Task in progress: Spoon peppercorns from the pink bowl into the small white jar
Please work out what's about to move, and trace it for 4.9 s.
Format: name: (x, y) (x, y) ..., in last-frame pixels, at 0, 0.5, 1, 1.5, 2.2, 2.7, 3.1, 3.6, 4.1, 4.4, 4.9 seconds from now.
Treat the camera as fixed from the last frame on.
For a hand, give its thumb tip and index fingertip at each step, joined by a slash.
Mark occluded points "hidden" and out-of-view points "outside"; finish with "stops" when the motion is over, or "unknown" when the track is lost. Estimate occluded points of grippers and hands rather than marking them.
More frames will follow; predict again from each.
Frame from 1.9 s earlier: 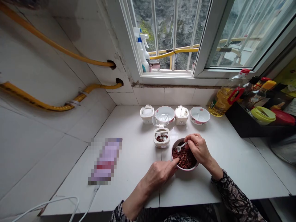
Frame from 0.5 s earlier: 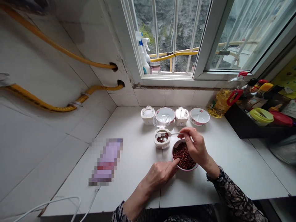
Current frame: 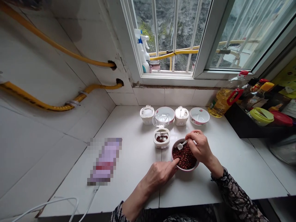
small white plastic spoon: (183, 144) (181, 146) (182, 146) (182, 146) (178, 134) (184, 144) (181, 146) (183, 144) (169, 138) (183, 141) (181, 146)
right hand: (189, 139)/(185, 142) (189, 139)/(184, 142) (188, 139)/(184, 143) (188, 139)/(184, 143) (189, 133)/(185, 133) (190, 138)/(186, 142) (187, 140)/(183, 144) (190, 137)/(187, 141) (180, 138)/(175, 138) (191, 137)/(186, 139) (188, 139)/(184, 143)

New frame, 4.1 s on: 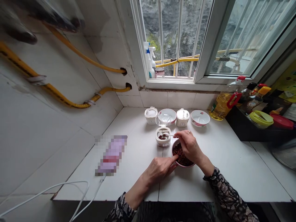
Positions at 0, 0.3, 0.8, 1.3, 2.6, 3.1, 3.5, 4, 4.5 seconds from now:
small white plastic spoon: (169, 135) (183, 139) (181, 144) (182, 144) (180, 145) (180, 146) (182, 144) (169, 134) (179, 146)
right hand: (180, 136)/(175, 136) (190, 135)/(185, 137) (188, 138)/(183, 142) (189, 137)/(186, 140) (185, 139)/(181, 142) (186, 139)/(182, 142) (189, 137)/(185, 140) (181, 136)/(176, 134) (185, 140)/(182, 143)

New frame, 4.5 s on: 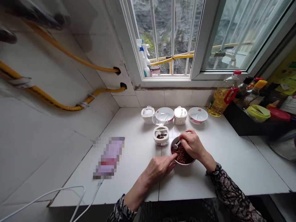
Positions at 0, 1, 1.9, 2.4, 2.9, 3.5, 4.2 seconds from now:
small white plastic spoon: (178, 144) (180, 138) (180, 144) (178, 145) (181, 142) (165, 135) (180, 143)
right hand: (184, 138)/(180, 141) (187, 131)/(185, 133) (185, 137)/(181, 142) (184, 137)/(180, 142) (187, 136)/(183, 139) (178, 135)/(172, 136) (186, 136)/(182, 140)

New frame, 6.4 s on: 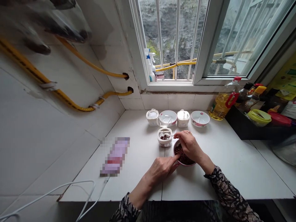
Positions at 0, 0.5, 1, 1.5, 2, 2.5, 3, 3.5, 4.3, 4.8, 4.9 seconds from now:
small white plastic spoon: (170, 136) (185, 147) (186, 145) (184, 146) (179, 134) (184, 140) (182, 146) (183, 144) (178, 134) (183, 147) (183, 147)
right hand: (179, 136)/(175, 137) (188, 139)/(186, 144) (190, 138)/(188, 142) (190, 138)/(187, 141) (188, 131)/(185, 132) (190, 135)/(186, 138) (188, 139)/(184, 143) (190, 138)/(186, 141) (187, 134)/(182, 134) (187, 139)/(184, 142) (188, 139)/(185, 142)

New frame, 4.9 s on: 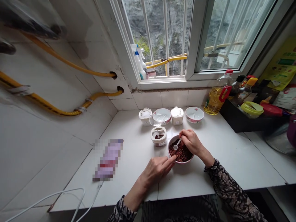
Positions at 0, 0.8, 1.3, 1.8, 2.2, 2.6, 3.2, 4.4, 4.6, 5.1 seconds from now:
small white plastic spoon: (178, 144) (178, 138) (168, 134) (180, 146) (182, 144) (179, 137) (170, 134) (179, 143) stops
right hand: (182, 136)/(179, 140) (186, 131)/(184, 132) (178, 133)/(174, 135) (183, 136)/(180, 141) (186, 134)/(183, 137) (185, 130)/(183, 132) (179, 133)/(174, 135) (184, 135)/(180, 139) (182, 137)/(179, 140) (184, 135)/(181, 137)

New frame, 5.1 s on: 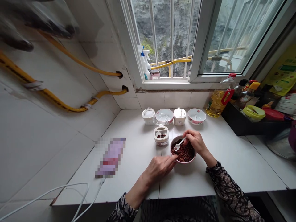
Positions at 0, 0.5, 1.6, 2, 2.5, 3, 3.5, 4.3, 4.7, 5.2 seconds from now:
small white plastic spoon: (180, 144) (166, 134) (181, 141) (177, 133) (172, 132) (180, 145) (182, 141) (165, 136) (182, 140) (179, 144)
right hand: (187, 135)/(183, 138) (176, 133)/(172, 133) (187, 134)/(184, 137) (186, 130)/(184, 130) (183, 133)/(178, 133) (185, 137)/(181, 141) (188, 134)/(185, 136) (177, 135)/(170, 135) (187, 134)/(183, 138) (185, 137)/(181, 141)

